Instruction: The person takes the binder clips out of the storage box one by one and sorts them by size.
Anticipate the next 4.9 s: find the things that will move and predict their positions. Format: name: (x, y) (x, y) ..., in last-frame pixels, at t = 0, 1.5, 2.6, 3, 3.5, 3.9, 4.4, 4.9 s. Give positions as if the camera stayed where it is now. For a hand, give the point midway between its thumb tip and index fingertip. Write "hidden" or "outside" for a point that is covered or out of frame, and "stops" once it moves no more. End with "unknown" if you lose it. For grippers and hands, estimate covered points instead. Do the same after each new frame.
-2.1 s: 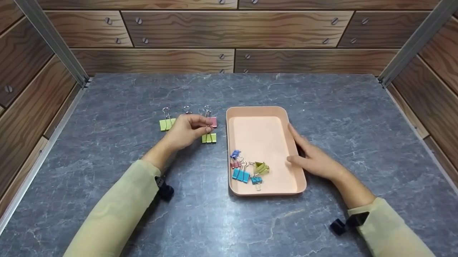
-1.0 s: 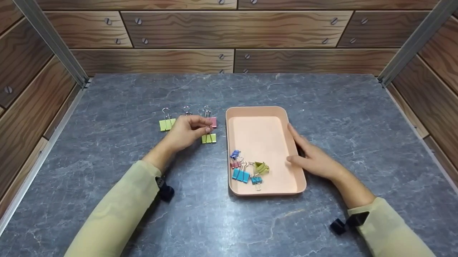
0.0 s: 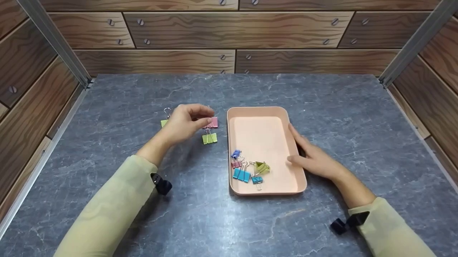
medium teal binder clip: (242, 175) (242, 175) (242, 175) (242, 174) (242, 169) (241, 157) (229, 143) (207, 130)
left hand: (221, 122) (252, 161) (252, 167) (253, 166) (253, 159) (252, 149) (237, 134) (216, 122)

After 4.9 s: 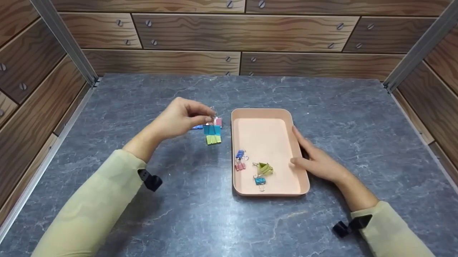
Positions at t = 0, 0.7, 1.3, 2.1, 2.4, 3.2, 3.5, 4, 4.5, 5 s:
medium teal binder clip: (212, 130) (195, 131) (192, 137) (192, 140) stops
left hand: (220, 123) (203, 123) (200, 129) (201, 133) (201, 134) (202, 135) (199, 132) (208, 127) (249, 141) (267, 160)

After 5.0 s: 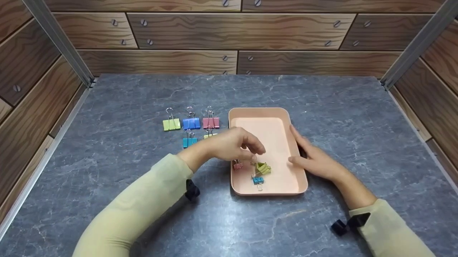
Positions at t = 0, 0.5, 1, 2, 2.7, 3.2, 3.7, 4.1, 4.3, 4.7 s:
medium yellow-green binder clip: (263, 168) (263, 168) (263, 168) (264, 168) (261, 167) (254, 161) (233, 140) (203, 130) (192, 129) (175, 131)
left hand: (265, 159) (265, 165) (264, 168) (266, 164) (269, 161) (266, 154) (242, 133) (213, 124) (201, 123) (185, 124)

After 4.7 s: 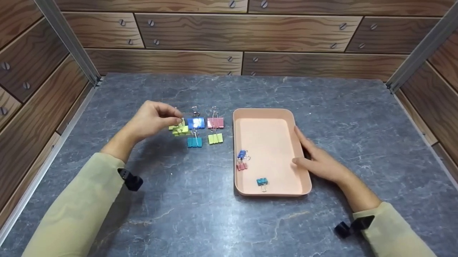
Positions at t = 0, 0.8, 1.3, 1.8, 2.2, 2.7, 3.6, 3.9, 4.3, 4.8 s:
medium yellow-green binder clip: (180, 131) (172, 139) (174, 141) stops
left hand: (190, 124) (180, 132) (181, 134) (183, 132) (183, 131) (180, 127) (211, 127) (230, 134) (251, 147) (267, 168)

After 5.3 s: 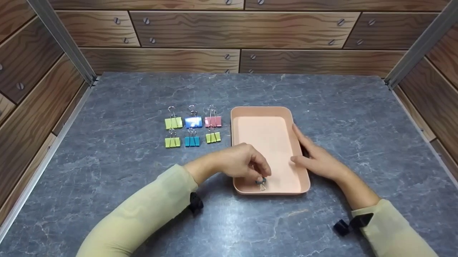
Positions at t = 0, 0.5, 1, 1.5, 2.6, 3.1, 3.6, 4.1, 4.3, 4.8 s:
small teal binder clip: (262, 181) (263, 183) (264, 183) (263, 183) hidden (263, 188) (259, 186) (260, 179) (259, 171) (238, 149)
left hand: (271, 180) (270, 185) (271, 187) (271, 188) (270, 186) (272, 186) (272, 184) (272, 176) (269, 166) (247, 145)

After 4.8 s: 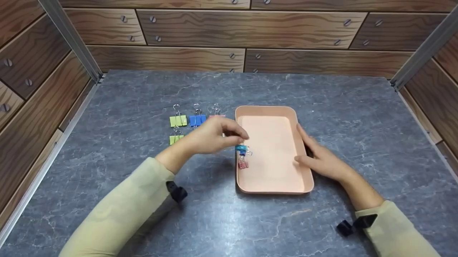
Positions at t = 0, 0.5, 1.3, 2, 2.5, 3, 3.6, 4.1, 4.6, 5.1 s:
small teal binder clip: (242, 148) (222, 149) (216, 157) stops
left hand: (252, 144) (231, 145) (225, 153) (227, 154) (226, 152) (223, 147) (244, 137) (262, 141) (258, 145) (257, 149)

